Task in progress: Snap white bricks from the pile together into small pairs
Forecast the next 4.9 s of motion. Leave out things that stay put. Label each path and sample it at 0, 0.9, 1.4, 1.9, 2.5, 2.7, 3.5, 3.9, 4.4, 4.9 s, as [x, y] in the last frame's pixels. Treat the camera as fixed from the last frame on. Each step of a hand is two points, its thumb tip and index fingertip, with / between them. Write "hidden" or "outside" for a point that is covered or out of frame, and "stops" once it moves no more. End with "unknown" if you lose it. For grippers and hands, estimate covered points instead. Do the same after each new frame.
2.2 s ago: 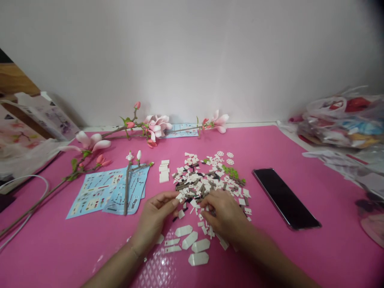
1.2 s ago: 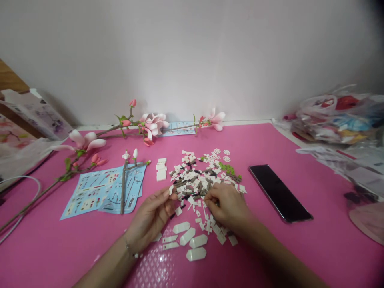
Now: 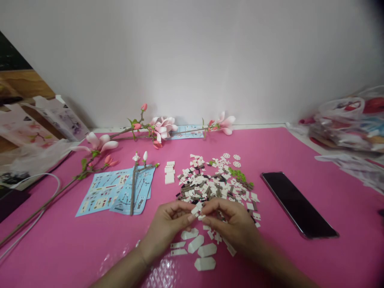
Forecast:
small white brick: [197, 209] [196, 208] [196, 208] [197, 211] [196, 218] [196, 220] [200, 225] [199, 224] [196, 221] [178, 195]
left hand: [197, 214]/[198, 211] [196, 212]/[196, 210] [196, 213]/[197, 211] [198, 217]/[200, 214] [198, 219]/[199, 220] [198, 221]/[198, 222] [203, 233]/[203, 219] [200, 230]/[200, 223] [197, 226]/[197, 220] [181, 198]/[176, 193]
right hand: [202, 215]/[202, 216] [207, 214]/[213, 217] [204, 214]/[200, 215] [202, 215]/[202, 219] [199, 218]/[201, 217] [198, 220]/[200, 221] [208, 223]/[204, 231] [204, 218]/[209, 231] [201, 220]/[202, 230] [190, 241]/[190, 237]

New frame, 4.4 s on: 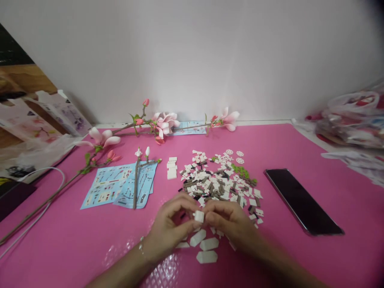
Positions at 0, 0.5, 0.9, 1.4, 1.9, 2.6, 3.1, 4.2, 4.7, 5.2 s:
small white brick: [199, 216] [181, 190] [185, 193] [197, 206] [197, 209] [196, 210] [194, 206] hidden hidden hidden
white pointed petal tile: [193, 228] [193, 228] [197, 225] [202, 211] [201, 211] [199, 212] [201, 210] [196, 222] [192, 224] [192, 224]
left hand: [200, 220]/[200, 215] [184, 193]/[179, 188] [188, 196]/[183, 191] [198, 211]/[198, 203] [201, 213]/[200, 208] [200, 211]/[200, 208] [196, 209]/[196, 203] [174, 191]/[178, 198] [158, 185]/[164, 190] [173, 244]/[179, 241]
right hand: [204, 214]/[205, 225] [193, 235]/[193, 231] [200, 222]/[201, 224] [203, 210]/[206, 212] [201, 211]/[206, 215] [199, 213]/[204, 215] [204, 212]/[203, 210] [203, 221]/[198, 224] [202, 215]/[200, 224] [204, 210]/[206, 221]

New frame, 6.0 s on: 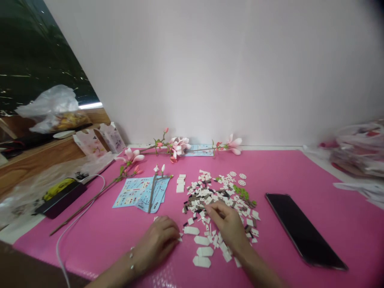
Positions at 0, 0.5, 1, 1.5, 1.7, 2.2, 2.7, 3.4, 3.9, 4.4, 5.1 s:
white pointed petal tile: [191, 230] [195, 231] hidden hidden hidden hidden [187, 223] stops
narrow white plate: [181, 234] [177, 229] [173, 223] [173, 223] [173, 223] hidden hidden hidden hidden hidden hidden
narrow white plate: [180, 239] [176, 234] [172, 228] [172, 228] [172, 228] hidden hidden hidden hidden hidden hidden
small white brick: hidden hidden hidden hidden hidden hidden [195, 203] [192, 210] [195, 216] [194, 213] [196, 216]
left hand: [178, 238]/[181, 242] [192, 234]/[195, 236] [206, 258]/[210, 258] [202, 251]/[204, 256] [210, 241]/[212, 246] [205, 221]/[207, 227] [192, 203]/[194, 200] [194, 212]/[194, 210] [199, 219]/[197, 217] [195, 213]/[196, 213] [199, 219]/[198, 215]
right hand: [207, 205]/[208, 215] [215, 198]/[213, 205] [214, 199]/[213, 205] [214, 199]/[214, 208] [215, 199]/[215, 207] [216, 198]/[214, 206] [213, 213]/[208, 215] [207, 227]/[207, 231] [207, 210]/[202, 209] [204, 211]/[200, 211] [201, 219]/[199, 217]

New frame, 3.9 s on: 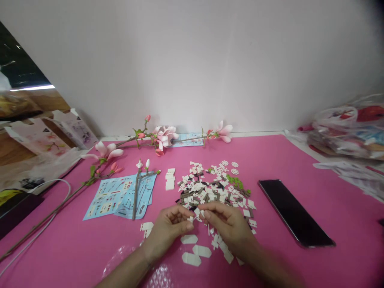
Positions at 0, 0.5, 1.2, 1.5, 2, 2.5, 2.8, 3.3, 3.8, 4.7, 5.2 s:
small white brick: [190, 219] [190, 216] [192, 219] [192, 221] [193, 222] [194, 222] [195, 224] [195, 227] [194, 230] [179, 208] [180, 202]
small white plate: [202, 214] [199, 215] [199, 221] [196, 222] [197, 222] [197, 222] hidden hidden hidden hidden hidden
left hand: [196, 223]/[193, 219] [191, 217]/[191, 216] [196, 222]/[194, 217] [197, 225]/[194, 223] [198, 224]/[198, 220] [197, 225]/[199, 223] [197, 226]/[199, 226] [196, 228]/[199, 230] [194, 230]/[198, 233] [178, 204]/[178, 213] [180, 202]/[182, 211]
right hand: [204, 211]/[198, 210] [201, 213]/[196, 213] [198, 222]/[195, 220] [197, 223]/[197, 224] [197, 222]/[199, 226] [197, 221]/[199, 226] [197, 225]/[200, 229] [198, 227]/[201, 232] [199, 229]/[203, 237] [212, 207]/[213, 217] [213, 218]/[208, 224]

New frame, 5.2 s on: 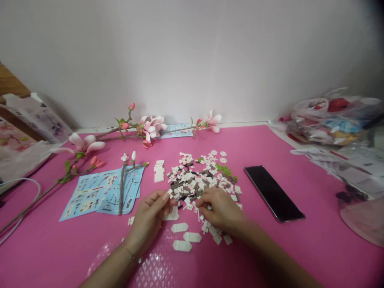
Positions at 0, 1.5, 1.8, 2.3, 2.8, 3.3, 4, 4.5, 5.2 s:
small white brick: [170, 193] [171, 197] [174, 197] [174, 198] [175, 200] [181, 204] [183, 204] [187, 212] [188, 216]
tiny white connector brick: hidden hidden hidden hidden hidden hidden [191, 208] [192, 215] [191, 218]
left hand: [169, 193]/[172, 201] [173, 196]/[172, 196] [173, 197]/[172, 200] [176, 199]/[174, 199] [177, 201]/[174, 202] [181, 206]/[180, 208] [181, 204]/[182, 208] [191, 213]/[188, 216] [192, 219]/[189, 220]
right hand: [203, 205]/[198, 211] [202, 200]/[198, 204] [201, 200]/[198, 205] [200, 191]/[198, 195] [214, 218]/[216, 231] [210, 217]/[211, 225] [193, 208]/[193, 212] [190, 216]/[196, 210] [190, 219]/[196, 219]

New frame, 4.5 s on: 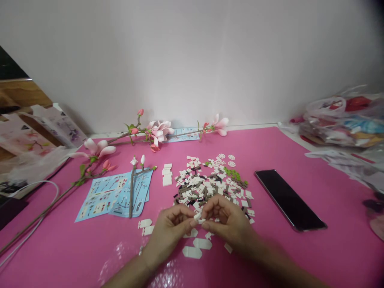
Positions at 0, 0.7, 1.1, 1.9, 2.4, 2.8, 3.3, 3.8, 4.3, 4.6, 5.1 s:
small white brick: [197, 217] [198, 221] [199, 227] [201, 230] [203, 236] [202, 235] [187, 215] [182, 212] [188, 212] stops
tiny white connector brick: [202, 221] [200, 224] [201, 229] hidden hidden hidden hidden hidden hidden hidden hidden
left hand: [201, 219]/[197, 221] [202, 224]/[199, 226] [204, 232]/[200, 229] [203, 231]/[200, 232] [206, 235]/[206, 244] [204, 235]/[201, 243] [188, 213]/[186, 222] [185, 210]/[183, 217] [189, 210]/[186, 222] stops
right hand: [200, 222]/[205, 216] [200, 225]/[206, 225] [202, 227]/[207, 232] [203, 233]/[202, 227] [207, 241]/[200, 230] [205, 239]/[199, 231] [221, 192]/[220, 203] [222, 195]/[227, 207] [221, 207]/[219, 213] [222, 204]/[221, 212] [224, 204]/[223, 213]

